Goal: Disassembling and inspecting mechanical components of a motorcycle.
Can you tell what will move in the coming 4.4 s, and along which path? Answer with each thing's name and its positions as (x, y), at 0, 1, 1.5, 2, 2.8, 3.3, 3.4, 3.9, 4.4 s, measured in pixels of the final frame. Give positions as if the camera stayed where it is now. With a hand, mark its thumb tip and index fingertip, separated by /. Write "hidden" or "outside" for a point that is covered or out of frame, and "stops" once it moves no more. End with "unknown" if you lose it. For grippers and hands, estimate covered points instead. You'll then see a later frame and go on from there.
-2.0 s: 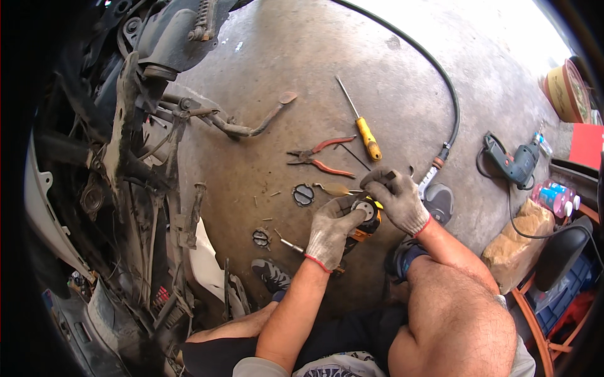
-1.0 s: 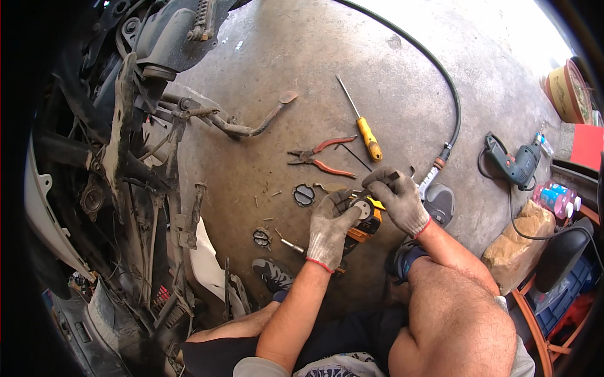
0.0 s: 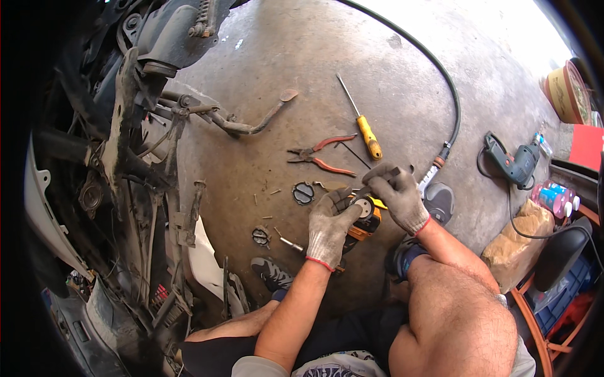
round metal valve housing: (361, 207) (360, 206) (360, 206) (351, 203) (353, 196) (358, 199) stops
right hand: (373, 181)/(367, 179) (369, 183)/(367, 180) (368, 181)/(365, 178) (365, 196)/(366, 194) (373, 173)/(366, 173) (372, 174)/(365, 174) (369, 176)/(363, 177) (372, 178)/(365, 177) (372, 176)/(368, 174)

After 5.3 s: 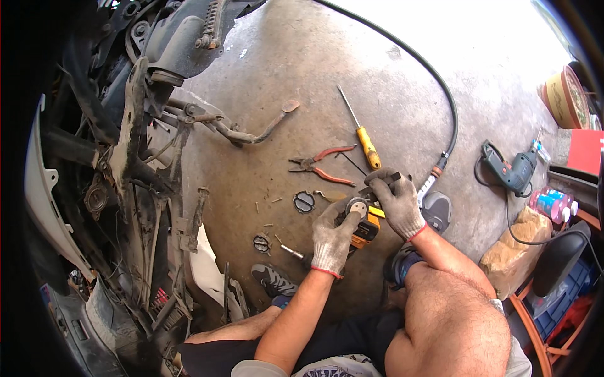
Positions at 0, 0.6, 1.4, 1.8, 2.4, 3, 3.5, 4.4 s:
round metal valve housing: (358, 208) (361, 211) (352, 208) (352, 203) (355, 209) (356, 209) (355, 212) (323, 197)
thin flat metal blade: (368, 190) (362, 196) (352, 201) (368, 190) (360, 195) (358, 197) hidden hidden
air blow gun with black hose: (423, 191) (423, 191) (423, 191) (423, 191) (423, 191) (423, 191) (423, 191) (410, 195)
left hand: (360, 209)/(356, 201) (363, 209)/(362, 208) (356, 211)/(349, 202) (349, 209)/(346, 204) (357, 209)/(355, 203) (359, 207)/(357, 203) (360, 210)/(361, 208) (318, 199)/(323, 193)
right hand: (371, 184)/(367, 184) (369, 189)/(363, 187) (360, 200)/(359, 196) (373, 182)/(369, 182) (368, 188)/(363, 186) (367, 190)/(361, 188) (362, 196)/(357, 194) (429, 190)/(415, 179)

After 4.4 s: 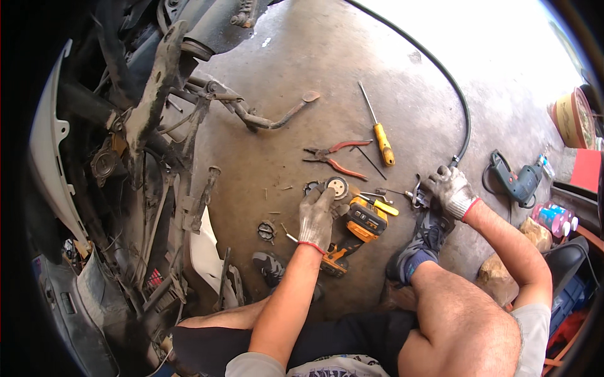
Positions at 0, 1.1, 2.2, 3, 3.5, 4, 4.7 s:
round metal valve housing: (337, 188) (317, 145) (329, 156) (342, 179) (349, 186) (358, 194) (362, 197)
thin flat metal blade: hidden hidden hidden hidden (412, 172) (372, 184) (370, 186)
air blow gun with black hose: (420, 196) (370, 171) (376, 149) (407, 197) (432, 191) stops
left hand: (332, 189)/(337, 184) (316, 145)/(315, 141) (332, 159)/(331, 150) (340, 181)/(340, 167) (355, 190)/(345, 174) (364, 193)/(358, 184) (369, 196)/(364, 187)
right hand: (438, 193)/(426, 181) (383, 172)/(388, 166) (372, 147)/(377, 143) (416, 194)/(414, 186) (426, 155)/(414, 169) (381, 175)/(374, 176) (378, 181)/(372, 180)

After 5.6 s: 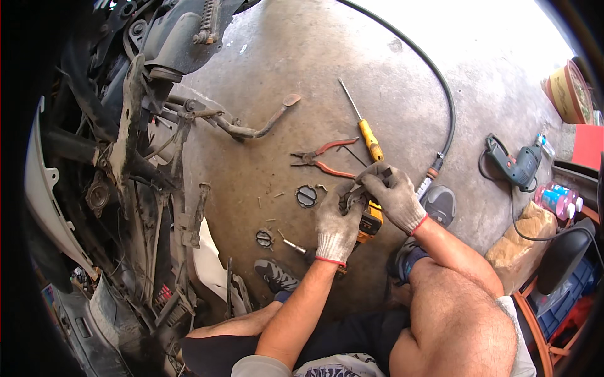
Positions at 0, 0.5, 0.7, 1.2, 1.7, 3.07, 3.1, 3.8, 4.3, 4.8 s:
thin flat metal blade: (360, 190) (359, 188) (371, 183) (369, 186) (364, 191) (365, 186) (366, 186) (369, 185) (371, 188) (369, 191)
left hand: (363, 201)/(352, 185) (359, 200)/(350, 186) (360, 203)/(352, 188) (363, 203)/(354, 187) (365, 205)/(356, 189) (364, 197)/(364, 191) (364, 197)/(364, 192) (365, 200)/(367, 196) stops

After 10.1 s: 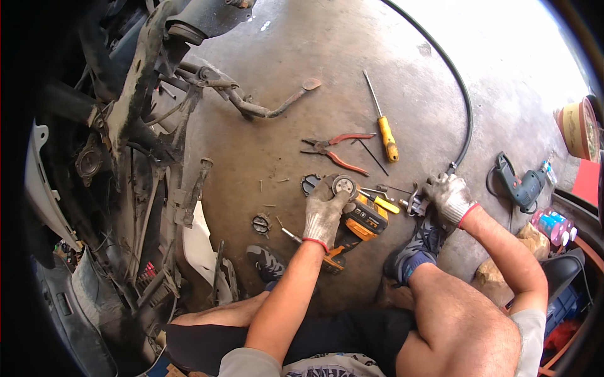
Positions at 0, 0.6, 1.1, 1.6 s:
round metal valve housing: (343, 187) (329, 173) (321, 154) (316, 137)
air blow gun with black hose: (418, 202) (423, 205) (421, 190) (359, 168)
left hand: (349, 188)/(344, 177) (321, 164)/(332, 162) (320, 154)/(322, 147) (316, 139)/(314, 132)
right hand: (442, 202)/(434, 193) (438, 201)/(418, 174) (428, 194)/(423, 177) (374, 167)/(377, 160)

